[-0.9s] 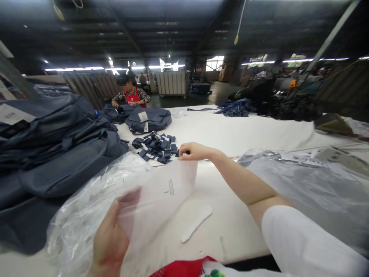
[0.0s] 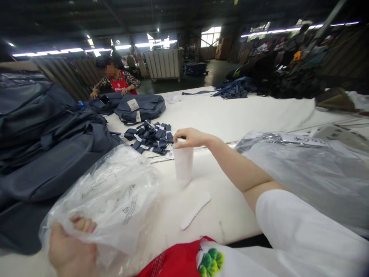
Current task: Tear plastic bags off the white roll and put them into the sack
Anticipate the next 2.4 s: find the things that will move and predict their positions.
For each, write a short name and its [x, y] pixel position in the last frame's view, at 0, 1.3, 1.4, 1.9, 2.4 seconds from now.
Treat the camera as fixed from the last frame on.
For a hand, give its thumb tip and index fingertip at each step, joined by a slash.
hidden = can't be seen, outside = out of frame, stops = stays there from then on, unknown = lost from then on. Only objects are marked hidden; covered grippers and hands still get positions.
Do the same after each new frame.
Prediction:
white roll of plastic bags: [183, 160] [183, 168] stops
white serrated plastic strip: [195, 211] [193, 210] [203, 209] [219, 148] [219, 148]
thin translucent plastic bags: hidden [166, 202] [166, 200] [188, 189] [186, 187]
right hand: [175, 148]/[176, 145] [213, 215]/[205, 210] [220, 213]/[213, 207] [199, 183]/[197, 175] [233, 157]/[229, 162]

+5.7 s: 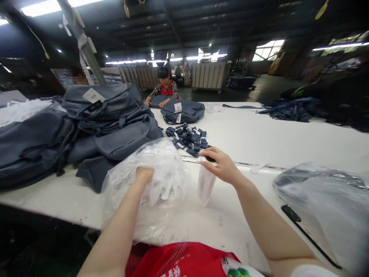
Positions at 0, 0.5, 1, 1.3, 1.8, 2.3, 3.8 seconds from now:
white roll of plastic bags: [207, 177] [210, 178] [212, 177] [212, 179] [210, 175] [212, 176] [213, 191]
thin translucent plastic bags: hidden hidden hidden hidden [207, 181] [207, 189] [186, 205]
right hand: [202, 162]/[200, 156] [205, 159]/[199, 156] [208, 157]/[200, 155] [207, 156]/[199, 154] [207, 156]/[203, 154] [216, 178]/[219, 179] [215, 173]/[201, 167]

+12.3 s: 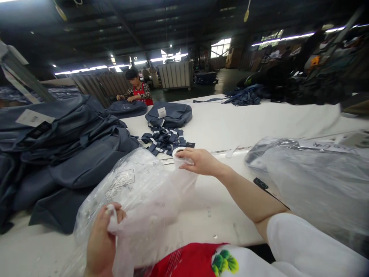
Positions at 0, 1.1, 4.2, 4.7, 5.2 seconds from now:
white roll of plastic bags: [183, 169] [181, 167] [176, 172] [184, 165] [184, 171]
right hand: [181, 167]/[175, 156] [177, 160]/[173, 155] stops

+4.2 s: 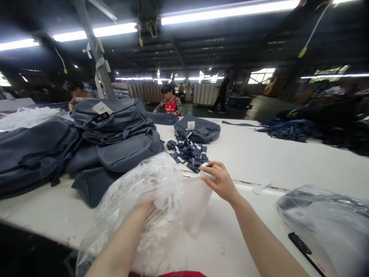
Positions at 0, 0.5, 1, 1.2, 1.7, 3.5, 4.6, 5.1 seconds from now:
white roll of plastic bags: [202, 189] [211, 185] [211, 191] [211, 190] [212, 186] [210, 195] [210, 186] [210, 186]
thin translucent plastic bags: hidden hidden hidden [196, 196] [199, 199] [169, 213] [200, 204] [204, 210]
right hand: [204, 178]/[201, 170] [206, 179]/[203, 171] [205, 180]/[202, 172] [205, 179]/[203, 170] [207, 204]/[211, 196] [206, 196]/[205, 181] [196, 224]/[192, 204] [260, 179]/[251, 189]

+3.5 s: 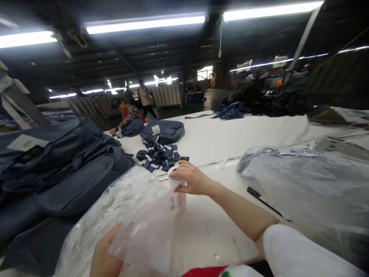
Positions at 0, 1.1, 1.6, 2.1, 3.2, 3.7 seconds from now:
white roll of plastic bags: [178, 189] [174, 182] [174, 182] [172, 189] [173, 182] [176, 174]
thin translucent plastic bags: [147, 227] [172, 203] [175, 206] [155, 213] [153, 226] [130, 248]
left hand: [130, 234]/[131, 230] [132, 174]/[138, 171] unknown
right hand: [175, 192]/[170, 179] [171, 223]/[165, 206] [209, 159]/[206, 170] [180, 181]/[173, 172] [173, 182]/[171, 174] [174, 173]/[173, 167]

